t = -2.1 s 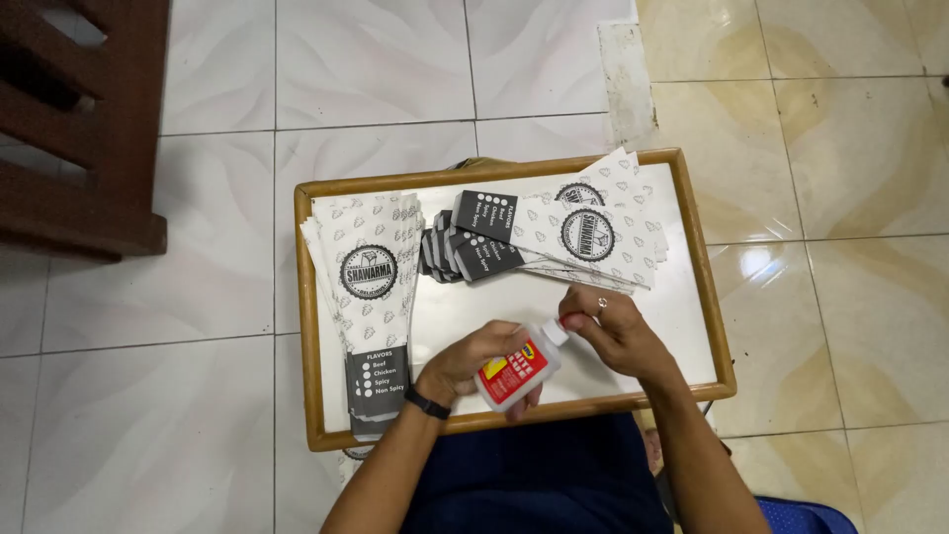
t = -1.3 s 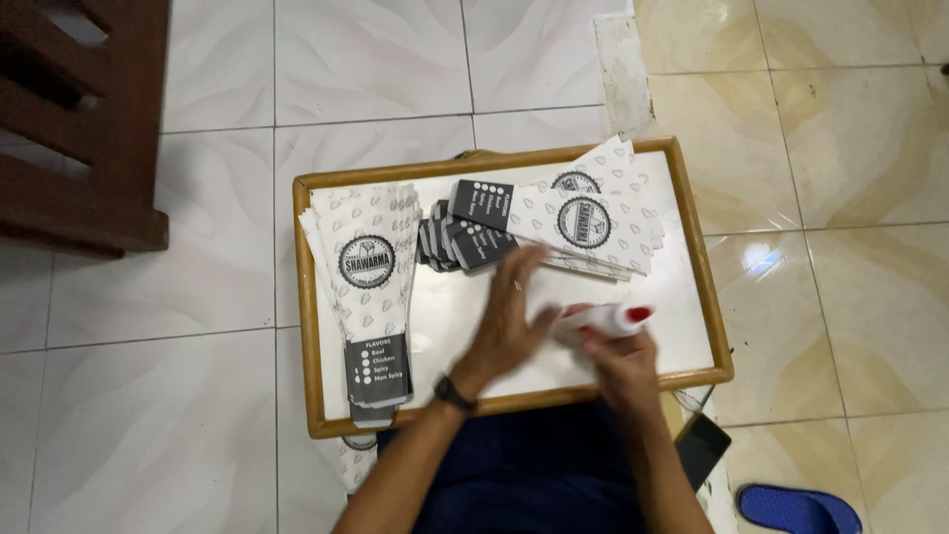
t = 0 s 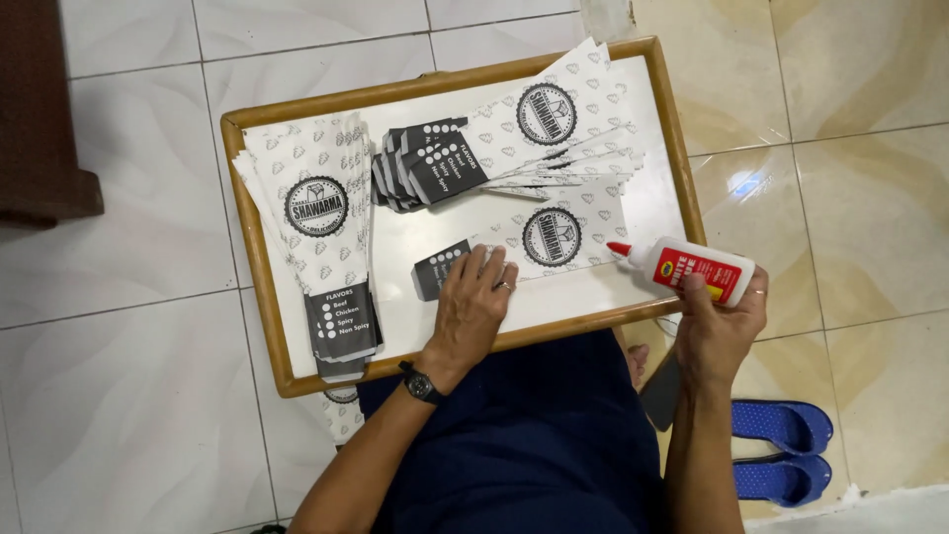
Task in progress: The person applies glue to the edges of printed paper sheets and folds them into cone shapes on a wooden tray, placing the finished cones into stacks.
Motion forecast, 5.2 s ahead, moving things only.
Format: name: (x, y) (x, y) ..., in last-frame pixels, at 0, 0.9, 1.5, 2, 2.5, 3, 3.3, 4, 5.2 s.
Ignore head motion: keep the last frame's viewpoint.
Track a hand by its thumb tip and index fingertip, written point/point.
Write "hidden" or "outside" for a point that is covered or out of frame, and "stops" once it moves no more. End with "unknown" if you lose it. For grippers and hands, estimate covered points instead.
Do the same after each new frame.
white glue bottle with red cap: (688, 270) (666, 275) (673, 272) (697, 270) (701, 270) (678, 268) (687, 269) (677, 272) (656, 268)
left hand: (501, 280)/(509, 267) (495, 253)/(496, 244) (496, 243)/(489, 251) (495, 243)/(488, 251) (496, 243)/(487, 254) (495, 242)/(486, 252) (495, 243)/(488, 252) (499, 252)/(490, 266) (504, 252)/(492, 248)
right hand: (692, 271)/(726, 266) (664, 273)/(716, 261) (675, 268)/(714, 263) (702, 263)/(736, 267) (706, 262)/(740, 270) (685, 261)/(717, 263) (692, 261)/(726, 267) (702, 262)/(700, 257) (659, 265)/(675, 268)

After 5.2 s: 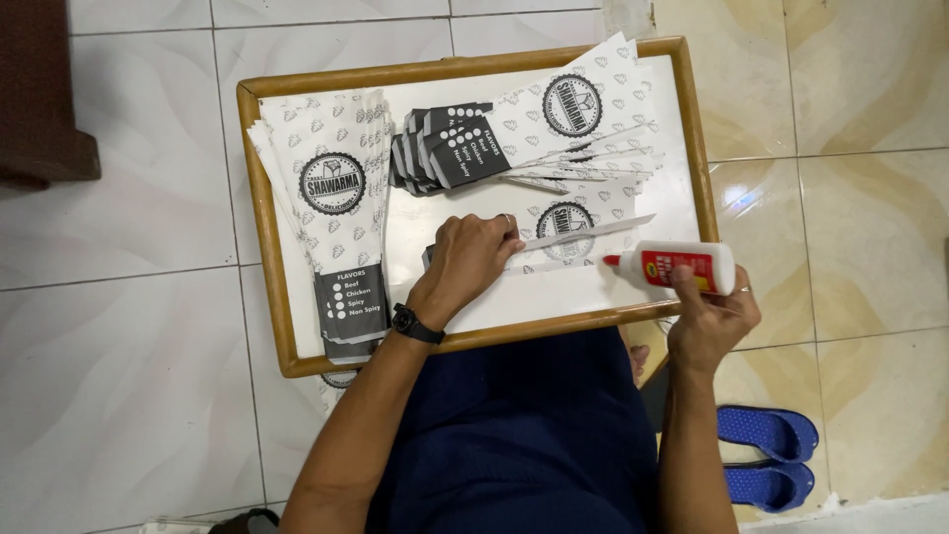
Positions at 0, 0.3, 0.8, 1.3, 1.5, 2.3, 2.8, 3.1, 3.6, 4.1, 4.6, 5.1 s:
white glue bottle with red cap: (675, 267) (708, 268) (685, 268) (694, 268) (678, 267) (593, 271) (539, 271) (531, 272) (493, 275) (503, 274) (661, 266) (640, 273)
left hand: (520, 243)/(508, 238) (522, 243)/(510, 239) (521, 242)/(508, 239) (514, 242)/(511, 241) (513, 242)/(510, 240) (515, 228)/(506, 229) (512, 228)/(508, 227) (511, 229)/(507, 228) (509, 228)/(504, 229) (502, 254)/(501, 238) (557, 274)/(552, 262) (592, 280)/(584, 269)
right hand: (678, 264)/(694, 269) (713, 262)/(731, 268) (691, 264)/(705, 272) (695, 263)/(724, 266) (677, 261)/(705, 265) (591, 275)/(617, 261) (534, 279)/(556, 258) (525, 283)/(547, 260) (490, 286)/(511, 264) (495, 286)/(519, 259) (696, 257)/(686, 246) (678, 260)/(665, 244)

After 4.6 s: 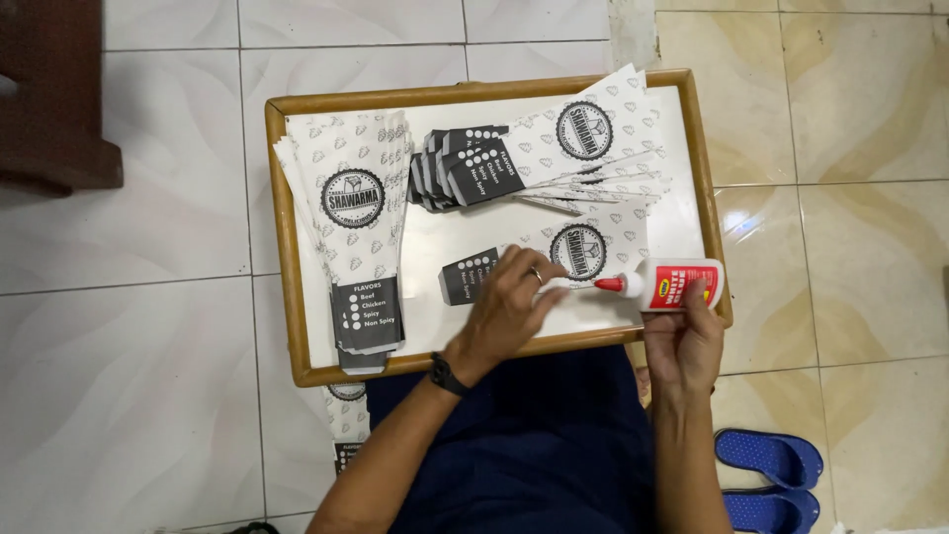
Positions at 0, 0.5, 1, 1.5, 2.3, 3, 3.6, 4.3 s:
white glue bottle with red cap: (669, 285) (649, 290) (648, 291) (661, 290) (756, 299) (528, 307) (522, 304) (530, 339)
left hand: (568, 290)/(564, 278) (605, 296)/(597, 284) (604, 291)/(593, 286) (615, 303)/(589, 271) (566, 297)/(557, 270) (552, 327)/(538, 311) (539, 314)/(532, 282) (564, 364)/(545, 342)
right hand: (703, 276)/(692, 266) (686, 279)/(672, 263) (682, 280)/(673, 264) (694, 287)/(684, 273) (781, 303)/(780, 298) (580, 305)/(572, 287) (558, 271)/(563, 327) (578, 315)/(577, 315)

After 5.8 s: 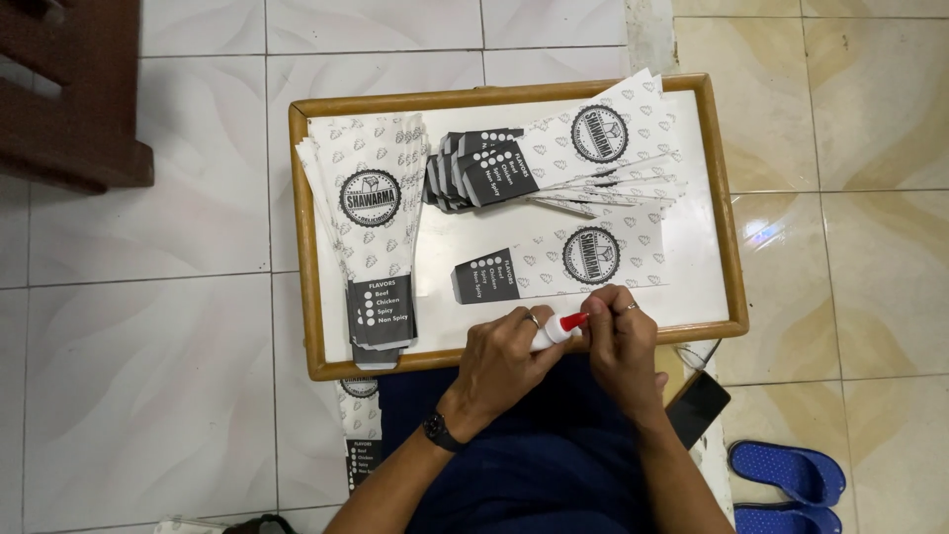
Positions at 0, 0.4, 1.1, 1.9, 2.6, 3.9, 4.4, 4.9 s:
white glue bottle with red cap: (546, 334) (546, 338) (544, 332) (552, 342) (515, 361) hidden hidden hidden
brown quilted cloth pad: hidden hidden hidden outside outside outside outside (173, 426)
left hand: (571, 332)/(548, 314) (574, 341)/(550, 325) (580, 348)/(557, 334) (584, 358)/(558, 326) (514, 408)/(468, 351) outside outside (159, 406)/(165, 365)
right hand: (593, 299)/(582, 315) (606, 295)/(598, 303) (697, 283)/(696, 298) (704, 287)/(765, 272) (551, 329)/(541, 324) unknown

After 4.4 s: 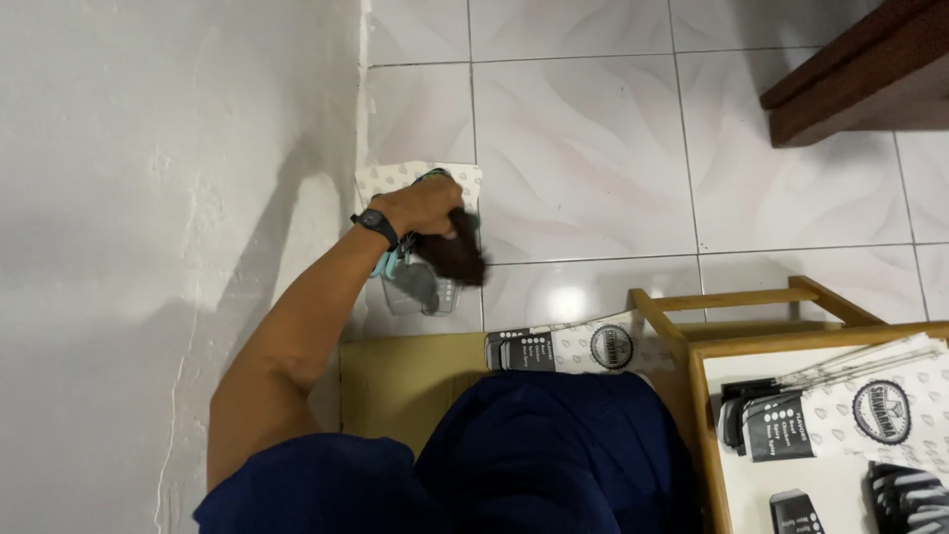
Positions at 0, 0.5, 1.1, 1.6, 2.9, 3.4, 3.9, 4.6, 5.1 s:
brown quilted cloth pad: (451, 243) (789, 326) outside outside outside stops
left hand: (457, 239)/(453, 211) (778, 295)/(787, 282) outside outside outside outside outside outside outside

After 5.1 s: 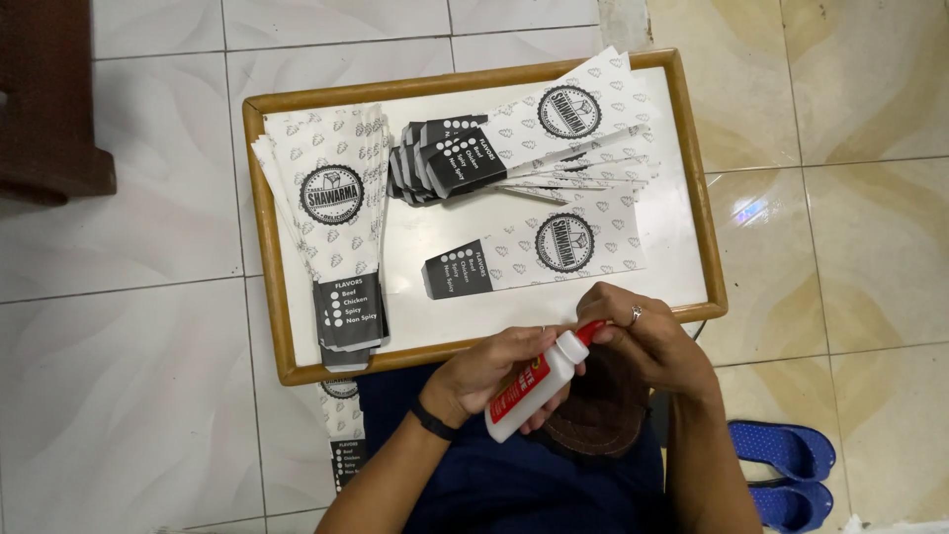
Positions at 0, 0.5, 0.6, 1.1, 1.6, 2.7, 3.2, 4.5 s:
white glue bottle with red cap: (532, 386) (556, 305) (560, 290) (725, 292) (681, 279) (704, 279) (692, 278) (559, 330)
left hand: (551, 332)/(581, 356) (523, 293)/(534, 274) (522, 284)/(527, 262) (516, 294)/(516, 261) (509, 276)/(507, 272) (500, 255)/(493, 261) (499, 257)/(497, 259) (502, 297)/(510, 280)
right hand: (593, 331)/(570, 331) (641, 288)/(598, 308) (591, 315)/(584, 300) (709, 293)/(764, 284) (695, 283)/(734, 272) (702, 276)/(741, 281) (696, 276)/(736, 275) (576, 319)/(565, 267)

